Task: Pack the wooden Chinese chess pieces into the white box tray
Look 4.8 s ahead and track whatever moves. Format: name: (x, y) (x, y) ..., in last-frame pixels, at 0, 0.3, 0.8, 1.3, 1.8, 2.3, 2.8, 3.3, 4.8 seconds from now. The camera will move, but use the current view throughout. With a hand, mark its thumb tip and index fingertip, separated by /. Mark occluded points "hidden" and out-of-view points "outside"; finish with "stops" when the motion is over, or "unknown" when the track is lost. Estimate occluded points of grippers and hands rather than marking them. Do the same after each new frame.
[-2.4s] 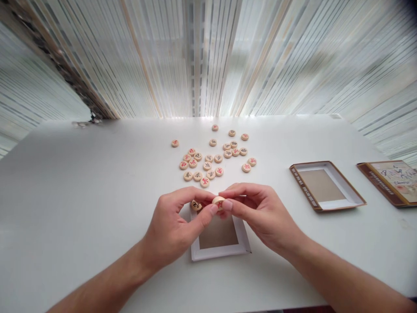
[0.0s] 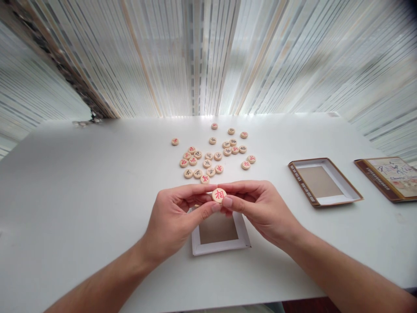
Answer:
round wooden chess piece with red 相: (219, 196) (221, 199) (222, 202) (222, 204) (227, 208) (223, 206) (223, 201) (221, 199) (222, 197)
left hand: (225, 206)/(225, 188) (222, 210)/(226, 192) (223, 213)/(231, 202) (221, 214)/(226, 198) (226, 219)/(231, 206) (227, 217)/(230, 198) (220, 210)/(223, 194) (217, 208)/(221, 196) (221, 203)/(226, 189)
right hand: (218, 203)/(213, 186) (216, 219)/(217, 194) (219, 208)/(223, 206) (218, 225)/(219, 206) (219, 226)/(228, 212) (226, 208)/(221, 208) (222, 215)/(220, 193) (224, 206)/(223, 197) (223, 214)/(221, 191)

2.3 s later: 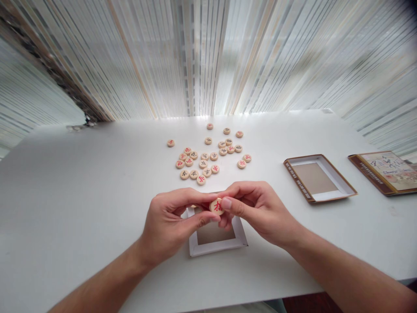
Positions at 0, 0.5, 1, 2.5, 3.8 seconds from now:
round wooden chess piece with red 相: (217, 207) (217, 202) (216, 199) (216, 198) (219, 203)
left hand: (221, 218)/(223, 198) (215, 210)/(217, 194) (212, 208)/(215, 196) (216, 204)/(221, 189) (218, 213)/(223, 195)
right hand: (219, 208)/(215, 209) (216, 216)/(214, 194) (218, 207)/(217, 198) (217, 214)/(215, 192) (212, 225)/(218, 211)

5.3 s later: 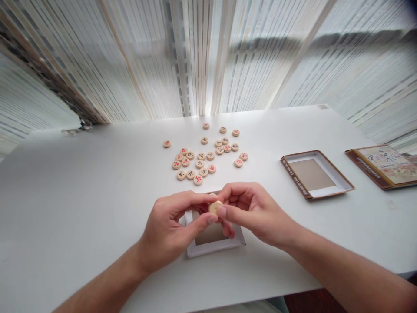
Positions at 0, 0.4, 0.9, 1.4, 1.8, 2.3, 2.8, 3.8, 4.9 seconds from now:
round wooden chess piece with red 相: (216, 209) (214, 206) (214, 203) (213, 205) (214, 210) (214, 212) (227, 197) (222, 200) (223, 199)
left hand: (214, 216)/(220, 200) (213, 212)/(218, 199) (210, 206)/(216, 196) (211, 205)/(215, 198) (215, 208)/(226, 204) (216, 204)/(228, 214) (193, 194)/(203, 190) (199, 198)/(205, 199) (201, 200)/(207, 199)
right hand: (211, 221)/(219, 215) (212, 236)/(215, 209) (209, 226)/(211, 205) (215, 215)/(208, 199) (213, 218)/(204, 200) (212, 221)/(204, 200) (226, 201)/(229, 196) (225, 202)/(227, 204) (225, 202)/(223, 203)

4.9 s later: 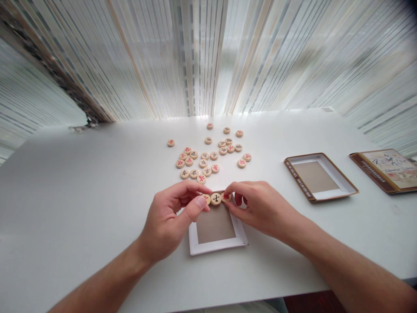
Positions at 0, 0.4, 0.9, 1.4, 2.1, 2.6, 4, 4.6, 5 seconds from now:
round wooden chess piece with red 相: (242, 163) (242, 163) (242, 163) (242, 163) (240, 173) (222, 207) (218, 207) (219, 207) (220, 203)
left hand: (205, 198)/(211, 197) (202, 195)/(209, 194) (186, 177)/(191, 178) (190, 181)/(194, 186) (201, 192)/(206, 200) (219, 208)/(225, 208) (222, 212)/(230, 209) (219, 206)/(224, 201) (225, 215)/(224, 196)
right hand: (228, 202)/(226, 202) (229, 203)/(226, 201) (231, 192)/(235, 195) (245, 168)/(240, 160) (239, 175)/(244, 175) (221, 212)/(225, 208) (216, 220)/(218, 211) (220, 207)/(220, 207) (219, 215)/(217, 200)

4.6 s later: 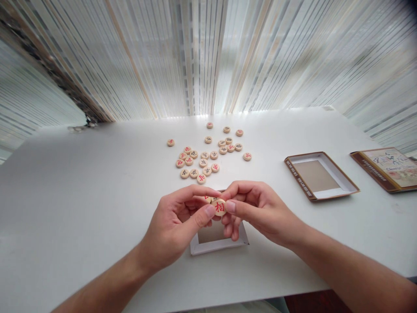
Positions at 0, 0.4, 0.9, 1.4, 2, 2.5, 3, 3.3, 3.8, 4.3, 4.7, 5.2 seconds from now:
round wooden chess piece with red 相: (220, 207) (220, 204) (226, 210) (223, 210) (222, 212) (224, 210) (225, 209) (222, 206) (222, 203) (220, 198) (220, 202) (221, 203)
left hand: (219, 206)/(224, 200) (226, 215)/(225, 196) (222, 221)/(230, 205) (224, 221)/(229, 202) (228, 225)/(233, 208) (225, 220)/(230, 200) (224, 224)/(234, 200) (221, 217)/(225, 200) (218, 215)/(224, 196) (223, 206)/(223, 193) (220, 203)/(221, 204) (223, 214)/(224, 195)
right hand: (220, 207)/(220, 207) (220, 215)/(217, 200) (215, 232)/(226, 214) (220, 208)/(227, 216) (217, 221)/(228, 218) (220, 231)/(225, 217) (218, 225)/(227, 215) (219, 222)/(219, 211) (220, 208)/(213, 197) (223, 206)/(214, 191) (222, 207)/(220, 209) (218, 206)/(226, 217)

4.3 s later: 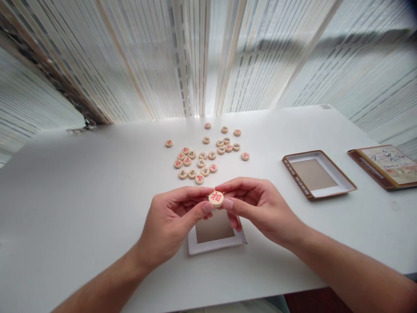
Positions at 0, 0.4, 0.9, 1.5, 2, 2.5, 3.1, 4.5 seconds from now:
round wooden chess piece with red 相: (216, 198) (216, 201) (218, 203) (219, 207) (220, 210) (218, 206) (217, 201) (229, 190)
left hand: (220, 206)/(220, 193) (217, 203)/(218, 203) (220, 213)/(220, 195) (219, 220)/(231, 209) (219, 219)/(225, 201) (218, 216)/(223, 199) (215, 210)/(218, 198) (205, 195)/(211, 194)
right hand: (219, 205)/(210, 191) (218, 206)/(217, 209) (214, 206)/(222, 217) (212, 218)/(226, 216) (216, 220)/(222, 214) (216, 227)/(220, 213) (216, 220)/(212, 207) (231, 194)/(229, 191)

